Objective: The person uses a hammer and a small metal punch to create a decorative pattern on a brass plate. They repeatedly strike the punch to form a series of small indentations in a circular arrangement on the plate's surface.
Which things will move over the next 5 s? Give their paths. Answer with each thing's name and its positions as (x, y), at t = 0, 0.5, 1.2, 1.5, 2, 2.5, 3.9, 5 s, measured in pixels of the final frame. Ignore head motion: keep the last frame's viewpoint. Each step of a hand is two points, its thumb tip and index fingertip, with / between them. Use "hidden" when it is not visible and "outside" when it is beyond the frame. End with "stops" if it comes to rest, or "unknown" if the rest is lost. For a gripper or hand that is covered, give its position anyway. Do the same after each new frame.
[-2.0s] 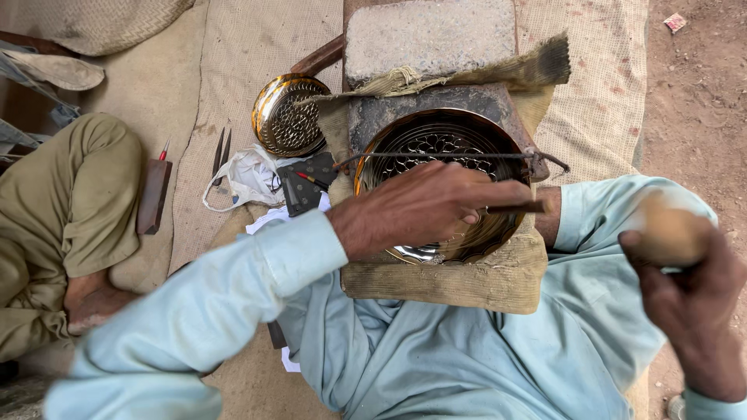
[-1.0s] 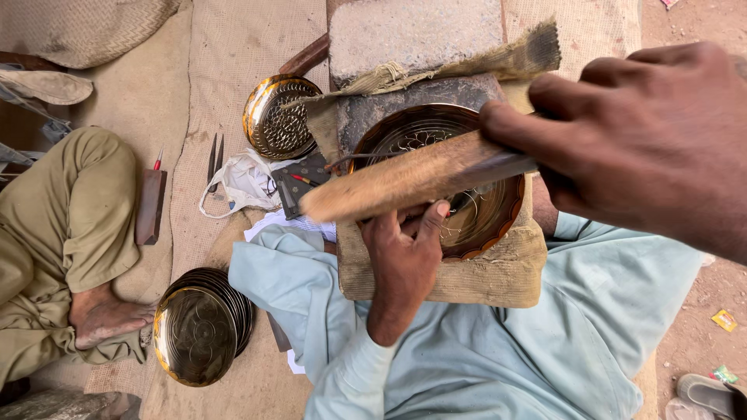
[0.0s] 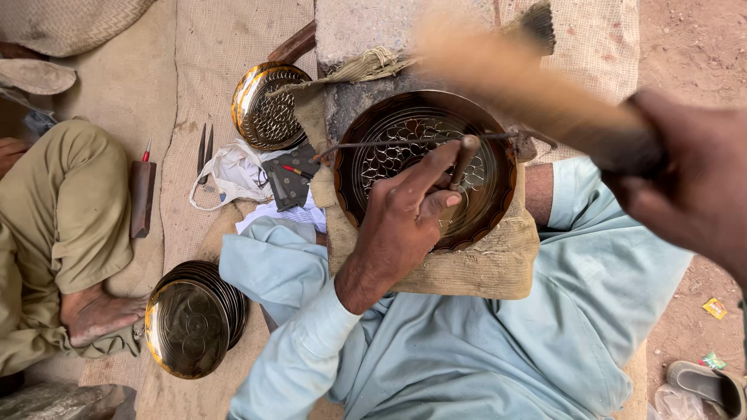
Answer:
wooden mallet stick: (543, 96) (627, 228) (628, 316) (634, 240) (710, 239) (700, 73) (436, 112) (552, 145)
small metal punch: (462, 166) (516, 213) (519, 255) (534, 205) (537, 207) (480, 160) (411, 169) (479, 181)
left hand: (457, 194)/(457, 140) (462, 214)/(541, 203) (482, 232)/(544, 251) (489, 207)/(559, 194) (470, 188)/(555, 192) (462, 189)/(487, 132) (442, 175)/(400, 151) (462, 189)/(497, 135)
right hand: (606, 160)/(619, 131) (589, 239)/(615, 234) (576, 256)/(611, 259) (582, 255)/(623, 262) (616, 230)/(650, 220) (624, 142)/(662, 102) (541, 71)/(527, 32) (621, 171)/(639, 139)

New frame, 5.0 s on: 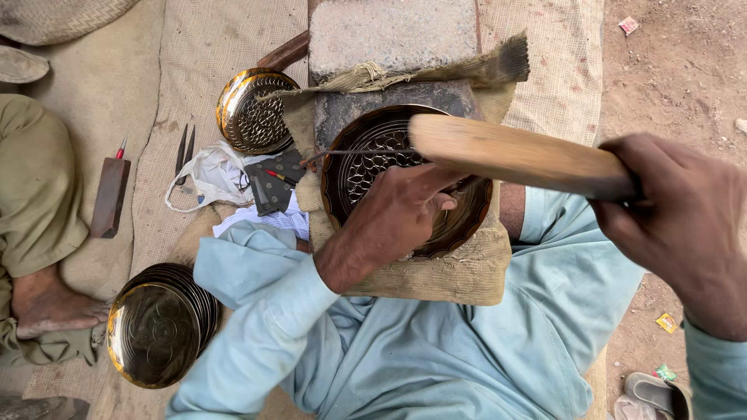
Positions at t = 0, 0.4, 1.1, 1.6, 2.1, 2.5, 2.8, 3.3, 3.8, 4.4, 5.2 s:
wooden mallet stick: (531, 159) (580, 227) (649, 292) (589, 169) (544, 100) (573, 126) (553, 161) (501, 152) (415, 134) (418, 136) (514, 141)
small metal punch: (465, 187) (500, 213) (507, 239) (301, 183) (304, 133) (402, 178) (436, 186) (421, 186) (373, 193) (380, 193) (413, 183)
left hand: (448, 195)/(484, 144) (453, 210)/(524, 192) (456, 218)/(530, 231) (322, 208)/(295, 159) (320, 167)/(298, 122) (405, 205)/(403, 148) (418, 211)/(443, 153) (408, 204)/(432, 144) (394, 208)/(362, 170) (399, 204)/(369, 175) (412, 207)/(408, 154)
right hand: (590, 186)/(606, 157) (567, 241)/(585, 241) (559, 244)/(575, 256) (530, 206)/(552, 207) (497, 181)/(514, 163) (550, 200)/(580, 178) (557, 206)/(585, 175) (559, 177)/(564, 128) (527, 124)/(482, 78) (517, 111)/(479, 79) (589, 155)/(591, 119)

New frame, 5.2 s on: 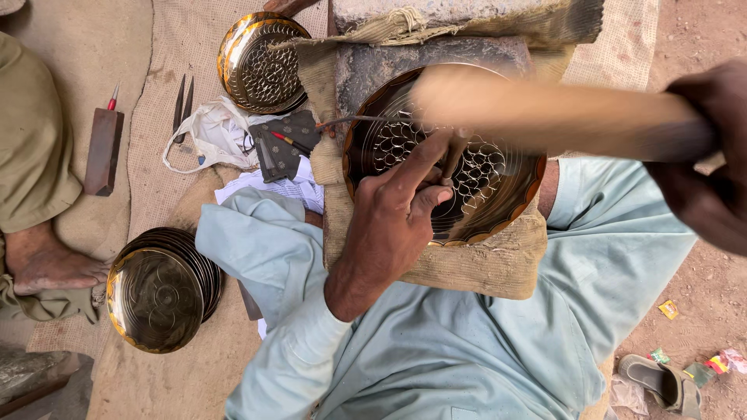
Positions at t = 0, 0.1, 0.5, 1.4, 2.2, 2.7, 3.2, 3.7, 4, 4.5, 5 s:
wooden mallet stick: (566, 117) (572, 122) (606, 212) (632, 231) (692, 168) (633, 80) (489, 106) (606, 111) (655, 189) (658, 267) (609, 202)
small metal punch: (452, 161) (465, 161) (511, 201) (525, 178) (523, 167) (475, 137) (431, 157) (501, 170) (517, 182) (527, 214) (518, 187)
left hand: (446, 188)/(451, 128) (444, 191)/(466, 129) (466, 204)/(546, 176) (473, 186)/(559, 161) (472, 180)/(543, 138) (441, 169)/(475, 109) (436, 174)/(421, 122) (462, 183)/(520, 139) (458, 180)/(549, 158) (466, 184)/(550, 197) (446, 175)/(534, 172)
right hand: (653, 139)/(669, 98) (641, 170)/(674, 130) (616, 253)/(660, 241) (585, 258)/(627, 262) (612, 201)/(659, 192) (618, 141)/(646, 132) (611, 117)/(592, 58) (589, 194)/(636, 162) (582, 228)/(634, 207) (559, 257)/(626, 240) (564, 241)/(635, 209)

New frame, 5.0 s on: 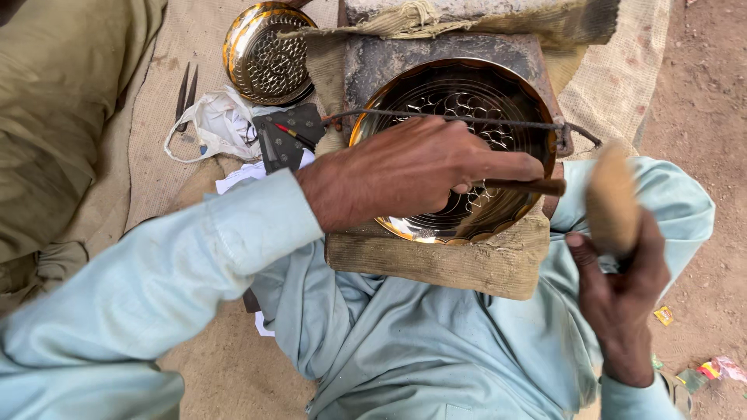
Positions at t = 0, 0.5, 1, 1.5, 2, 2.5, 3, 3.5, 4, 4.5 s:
wooden mallet stick: (613, 204) (679, 78) (678, 29) (508, 113) (683, 114) (662, 216) (597, 250) (708, 103) (550, 113) (642, 23)
small metal punch: (523, 186) (483, 133) (439, 130) (421, 152) (487, 143) (520, 179) (524, 236) (483, 145) (426, 143) (406, 133)
left hand: (452, 171)/(540, 170) (436, 162)/(486, 101) (436, 160)/(435, 103) (435, 162)/(413, 120) (452, 165)/(497, 112) (470, 181)/(548, 157) (472, 197)/(535, 213) (442, 167)/(489, 113) (435, 162)/(420, 103) (426, 157)/(394, 107)
right hand: (567, 243)/(639, 212) (611, 159)/(638, 92) (628, 94)/(628, 33) (651, 119)/(645, 76) (646, 170)/(667, 175) (620, 225)/(641, 229) (591, 231)/(612, 241) (654, 160)/(663, 153) (662, 112)/(650, 86) (591, 71)/(586, 48)

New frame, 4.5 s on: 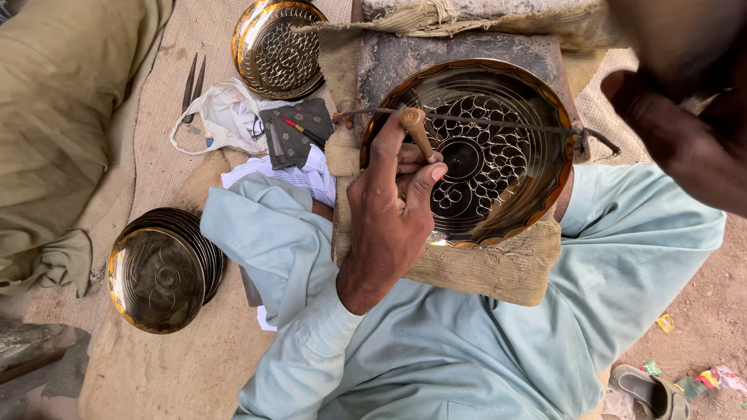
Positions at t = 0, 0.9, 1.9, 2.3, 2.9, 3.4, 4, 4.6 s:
wooden mallet stick: (677, 35) (609, 167) (702, 121) (698, 51) (481, 79) (552, 74) (690, 250) (631, 264)
small metal punch: (421, 138) (503, 170) (492, 144) (453, 132) (417, 147) (439, 139) (506, 197) (518, 219)
left hand: (441, 163)/(411, 112) (467, 183)/(536, 131) (454, 168)/(506, 105) (440, 171)/(447, 102) (431, 166)/(397, 112) (442, 175)/(430, 111) (453, 193)/(537, 172) (455, 196)/(537, 197)
right hand: (617, 82)/(614, 58) (625, 217)/(668, 200) (655, 184)/(680, 168) (672, 127)/(665, 78) (623, 65)/(576, 26) (651, 129)/(646, 82) (600, 253)/(643, 240) (578, 255)/(601, 251)

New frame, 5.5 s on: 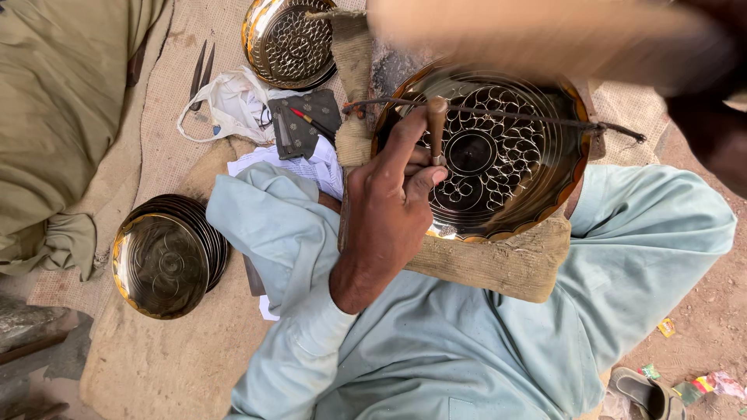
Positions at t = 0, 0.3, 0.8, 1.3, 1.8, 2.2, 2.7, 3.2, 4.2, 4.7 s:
wooden mallet stick: (549, 37) (473, 85) (454, 104) (517, 108) (559, 110) (667, 228) (566, 308) (656, 323) (531, 120) (512, 104)
small metal punch: (437, 132) (407, 153) (407, 168) (419, 163) (448, 155) (518, 183) (528, 240) (533, 233) (406, 172) (430, 170)
left hand: (440, 170)/(430, 107) (433, 171)/(402, 140) (435, 179)/(394, 152) (438, 174)/(408, 147) (451, 177)/(446, 117) (467, 189)/(539, 153) (476, 217)/(555, 225) (470, 210)/(565, 221) (445, 188)/(398, 155) (449, 187)/(421, 144)
right hand: (646, 109)/(647, 96) (596, 82)/(576, 55) (612, 41)/(559, 29) unknown

